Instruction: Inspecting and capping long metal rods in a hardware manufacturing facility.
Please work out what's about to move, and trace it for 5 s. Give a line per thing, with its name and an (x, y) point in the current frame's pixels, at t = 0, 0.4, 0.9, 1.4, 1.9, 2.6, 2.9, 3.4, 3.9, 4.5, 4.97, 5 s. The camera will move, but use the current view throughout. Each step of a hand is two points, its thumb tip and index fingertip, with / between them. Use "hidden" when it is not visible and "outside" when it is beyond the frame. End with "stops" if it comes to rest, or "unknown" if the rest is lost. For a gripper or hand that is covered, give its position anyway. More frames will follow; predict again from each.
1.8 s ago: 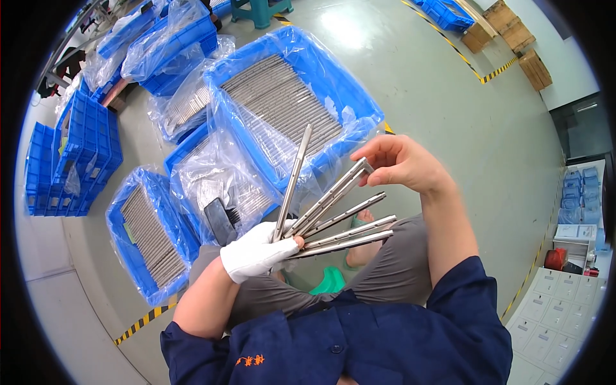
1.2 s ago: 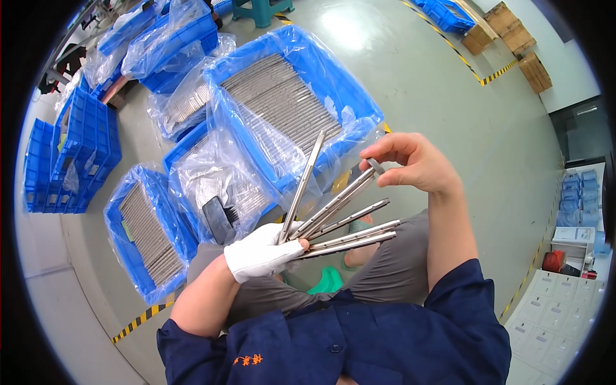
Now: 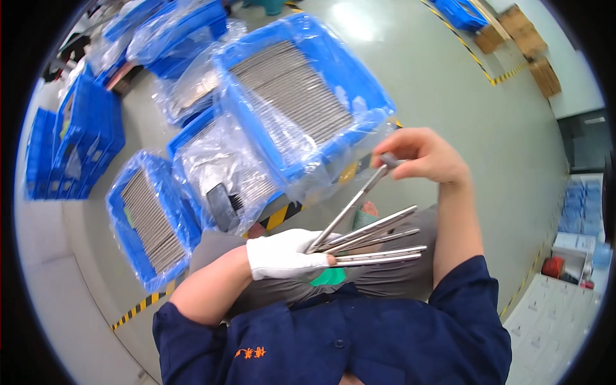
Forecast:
bundle of steel rods: (358, 239) (230, 199) (142, 245) (159, 217) hidden hidden hidden hidden hidden hidden hidden hidden
small metal ring gauge: (390, 161) (414, 98) (383, 100) (379, 100) (376, 106) (374, 107) (372, 110) (369, 114) (354, 114) (409, 113) (462, 121) (464, 121)
left hand: (338, 262)/(347, 246) (245, 245)/(269, 223) (141, 261)/(137, 255) (151, 234)/(150, 219) (168, 221)/(155, 211) (164, 245)/(158, 238) (164, 247)/(160, 243) (133, 240)/(146, 239) (132, 232)/(136, 231) (141, 211)/(129, 206) (180, 142)/(164, 119) (188, 137)/(172, 114)
right hand: (396, 169)/(382, 144) (420, 99)/(407, 88) (387, 97)/(379, 91) (380, 98)/(376, 92) (376, 102)/(372, 96) (374, 105)/(370, 97) (373, 107)/(369, 99) (369, 112)/(365, 102) (352, 115)/(350, 104) (410, 116)/(402, 102) (469, 126)/(453, 108) (470, 125)/(453, 107)

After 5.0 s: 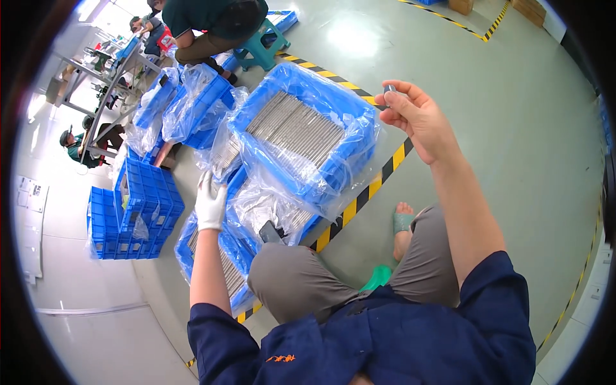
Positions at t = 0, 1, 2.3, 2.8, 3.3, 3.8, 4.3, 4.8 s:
small metal ring gauge: (390, 92) (412, 99) (402, 109) (396, 114) (371, 127) (368, 132) (382, 115) (404, 122)
left hand: (223, 187)/(208, 173) (295, 220)/(293, 207) (291, 217)/(289, 206) (286, 220)/(281, 210) (281, 224)/(275, 216) (286, 228)/(282, 217) (289, 145)/(285, 134) (278, 136)/(269, 122)
right hand: (388, 93)/(382, 86) (412, 94)/(409, 90) (396, 105)/(397, 102) (391, 110)/(393, 106) (370, 122)/(370, 119) (364, 127)/(364, 126) (381, 120)/(380, 112) (401, 126)/(400, 118)

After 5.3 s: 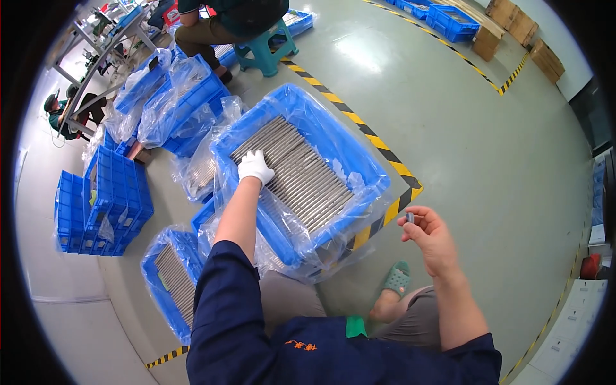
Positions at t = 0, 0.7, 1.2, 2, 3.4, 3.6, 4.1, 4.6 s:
bundle of steel rods: hidden hidden (272, 156) (278, 147) (374, 319) (390, 266) (383, 253) (372, 252)
left hand: (268, 169)/(259, 153) (268, 171)/(263, 154) (267, 168)/(267, 163) (261, 162)/(262, 157) (370, 346)/(378, 346) (385, 308)/(385, 297) (379, 288)/(383, 276) (369, 277)/(373, 268)
right hand: (406, 226)/(406, 212) (399, 218)/(400, 209) (398, 218)/(399, 207) (390, 214)/(392, 204) (368, 291)/(364, 299) (376, 264)/(370, 243) (388, 240)/(373, 228) (391, 234)/(381, 239)

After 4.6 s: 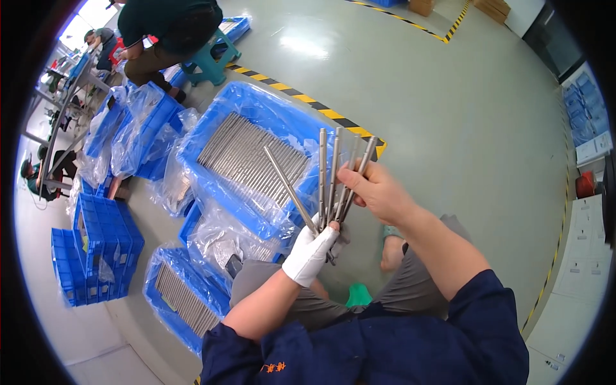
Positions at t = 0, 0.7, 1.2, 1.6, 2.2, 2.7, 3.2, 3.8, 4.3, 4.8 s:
bundle of steel rods: (332, 195) (340, 200) (342, 205) (343, 217) (328, 224) (289, 208) (373, 281) (365, 294) (360, 291) (366, 176)
left hand: (337, 222)/(342, 215) (336, 226)/(355, 226) (347, 236)/(362, 236) (350, 243)/(366, 249) (318, 204)/(341, 211) (297, 190)/(298, 197) (388, 299)/(390, 297) (379, 317)/(384, 314) (376, 302)/(378, 307) (316, 190)/(331, 193)
right hand: (341, 171)/(336, 180) (346, 161)/(329, 164) (335, 173)/(328, 174) (328, 187)/(326, 198) (327, 238)/(317, 231) (358, 246)/(351, 217) (306, 221)/(308, 237) (305, 248)/(306, 255) (343, 264)/(341, 271) (352, 160)/(356, 169)

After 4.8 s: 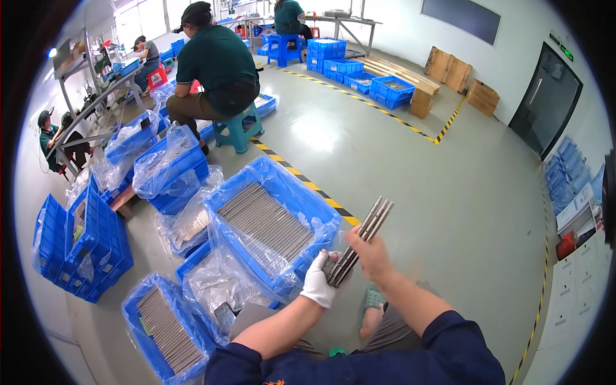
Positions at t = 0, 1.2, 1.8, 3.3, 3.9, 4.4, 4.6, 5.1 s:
bundle of steel rods: (360, 242) (321, 239) (310, 245) (314, 247) (324, 260) (330, 268) (333, 271) (335, 272)
small metal ring gauge: hidden hidden (352, 232) (370, 233) (372, 233) (370, 226) (368, 231) (369, 236)
left hand: (322, 251)/(332, 253) (329, 255)/(334, 254) (319, 261)/(322, 262) (316, 264)/(318, 267) (325, 277)/(326, 276) (329, 279)/(333, 281) (331, 282)/(334, 287) (334, 283)/(336, 288)
right hand: (353, 228)/(354, 234) (341, 269)/(332, 269) (352, 239)/(343, 230) (373, 238)/(364, 221) (373, 243)/(365, 225) (374, 232)/(367, 219) (369, 239)/(359, 226) (370, 244)/(362, 233)

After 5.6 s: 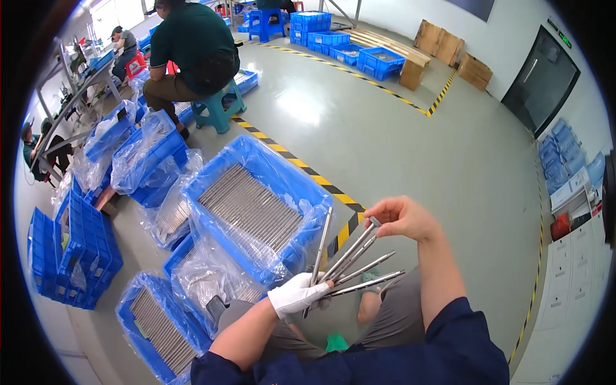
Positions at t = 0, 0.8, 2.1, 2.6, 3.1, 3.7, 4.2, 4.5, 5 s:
bundle of steel rods: (337, 269) (336, 270) (357, 293) (356, 294) (310, 258) (344, 231) (330, 252) (310, 238) (309, 236)
small metal ring gauge: (374, 222) (373, 221) (364, 242) (388, 213) hidden hidden hidden hidden hidden
left hand: (334, 282)/(331, 293) (335, 283)/(332, 293) (347, 307)/(347, 306) (347, 310)/(350, 301) (324, 266)/(325, 270) (287, 238)/(311, 238) (337, 277)/(348, 284) (320, 257)/(325, 257) (315, 256)/(316, 258)
right hand: (376, 233)/(363, 215) (374, 236)/(362, 215) (368, 256)/(354, 237) (386, 221)/(377, 206) (326, 255)/(317, 246) (323, 238)/(331, 241) (313, 260)/(320, 265) (347, 221)/(339, 215) (345, 251)/(330, 248)

